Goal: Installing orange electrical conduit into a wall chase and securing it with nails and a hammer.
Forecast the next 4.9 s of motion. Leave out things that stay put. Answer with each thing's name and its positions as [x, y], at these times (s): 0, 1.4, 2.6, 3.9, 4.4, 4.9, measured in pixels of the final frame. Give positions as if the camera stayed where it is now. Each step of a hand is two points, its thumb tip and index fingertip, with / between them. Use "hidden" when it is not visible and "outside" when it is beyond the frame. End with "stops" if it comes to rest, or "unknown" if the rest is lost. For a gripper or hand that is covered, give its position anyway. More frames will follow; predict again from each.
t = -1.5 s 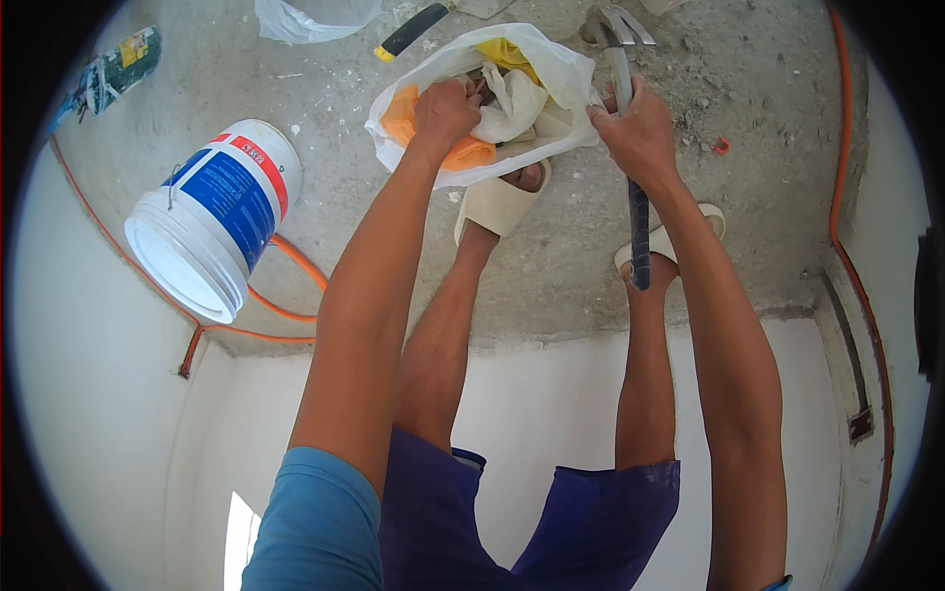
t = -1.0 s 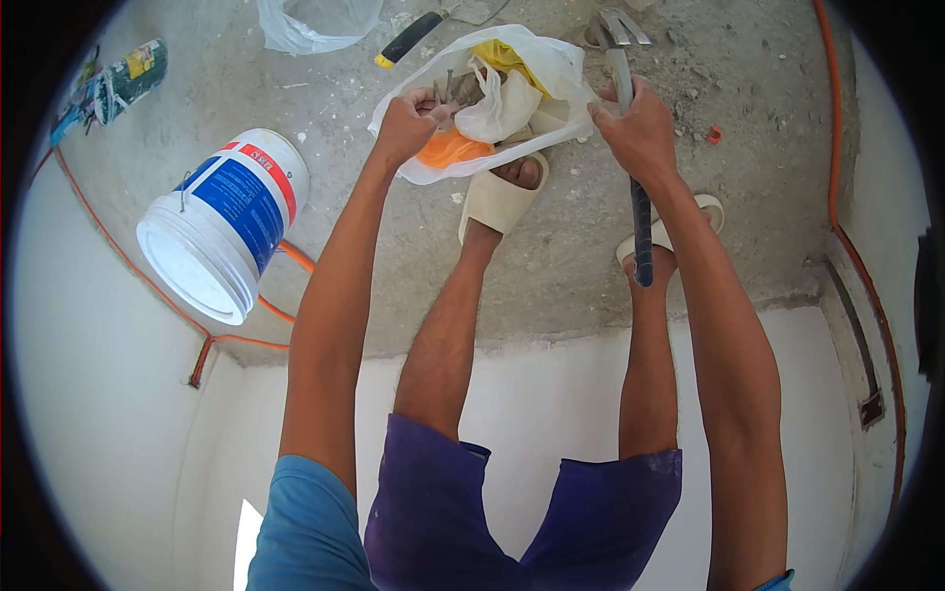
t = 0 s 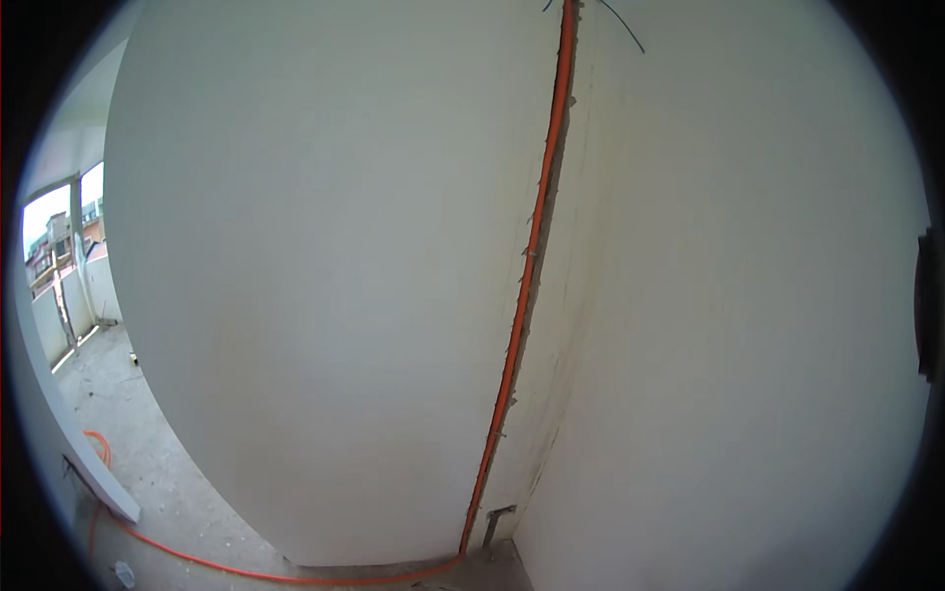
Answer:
claw hammer with dark grip: hidden [554, 507] [549, 505] [536, 504] stops
left hand: outside [570, 54]/[567, 53] [560, 59]/[553, 53] [558, 60]/[559, 50] [556, 66]/[558, 60] [560, 70]/[559, 62]
right hand: outside [541, 511]/[545, 502] [544, 518]/[549, 510] [530, 520]/[538, 510] stops

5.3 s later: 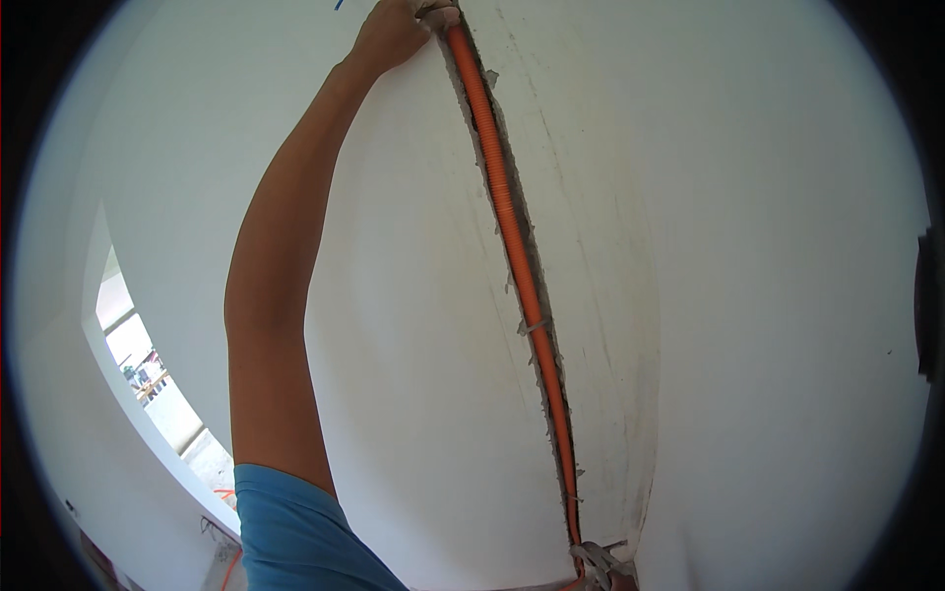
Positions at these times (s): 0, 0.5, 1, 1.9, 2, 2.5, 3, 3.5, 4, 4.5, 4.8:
claw hammer with dark grip: [604, 569] [586, 563] [582, 519] [550, 91] [556, 98] [563, 90] [574, 75] [552, 110] [553, 94] [632, 228] [639, 402]
metal nail: [443, 7] [464, 11] [466, 21] [481, 17] [472, 20] [471, 20] [482, 18] [473, 22] [462, 22] [475, 21] [465, 24]
left hand: [455, 12]/[451, 6] [465, 22]/[456, 17] [463, 30]/[457, 25] [474, 27]/[467, 26] [462, 29]/[460, 30] [460, 29]/[463, 30] [463, 28]/[466, 30] [459, 29]/[461, 29] [450, 30]/[455, 29] [476, 30]/[466, 20] [462, 37]/[451, 30]
right hand: [590, 588]/[605, 569] [574, 584]/[588, 563] [577, 538]/[579, 530] [542, 25]/[548, 43] [543, 37]/[549, 58] [556, 28]/[563, 45] [557, 22]/[565, 41] [544, 39]/[555, 62] [540, 29]/[550, 48] [623, 176]/[611, 203] [640, 372]/[620, 379]

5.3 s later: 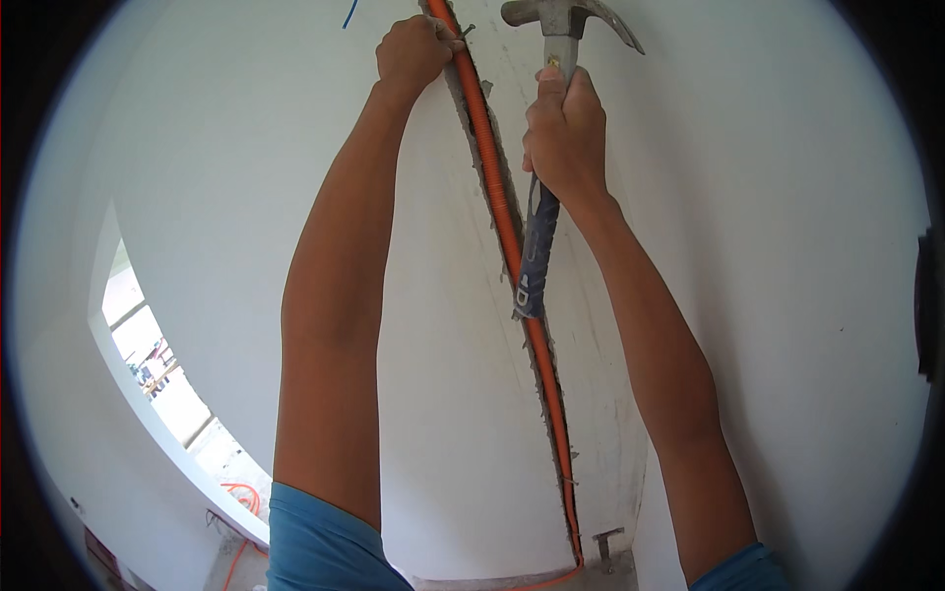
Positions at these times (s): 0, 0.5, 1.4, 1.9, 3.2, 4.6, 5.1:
claw hammer with dark grip: [554, 126] [543, 95] [637, 368] [624, 378] [534, 113] [588, 192] [625, 310]
left hand: [456, 46]/[446, 42] [455, 45]/[444, 41] [455, 52]/[444, 38] [461, 55]/[447, 39] [453, 38]/[438, 32] [454, 49]/[447, 28] [462, 53]/[430, 28]
right hand: [545, 76]/[538, 97] [527, 38]/[532, 57] [637, 335]/[612, 353] [622, 349]/[602, 361] [514, 50]/[520, 72] [581, 131]/[574, 161] [631, 271]/[605, 289]

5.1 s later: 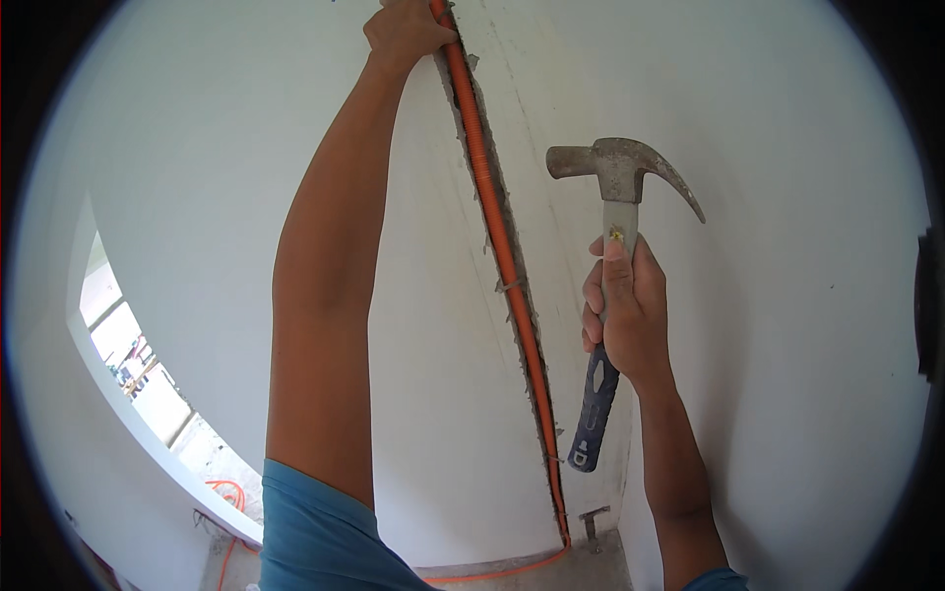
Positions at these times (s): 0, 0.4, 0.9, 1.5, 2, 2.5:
claw hammer with dark grip: [616, 278] [640, 374] [640, 406] [627, 458] [608, 520] [623, 528]
left hand: [450, 31]/[419, 6] outside outside [396, 1]/outside [439, 20]/[430, 7] [457, 38]/[438, 8]
right hand: [621, 239]/[595, 258] [644, 349]/[619, 362] [639, 382]/[624, 394] [626, 445]/[619, 453] [606, 523]/[608, 519] [618, 536]/[623, 528]

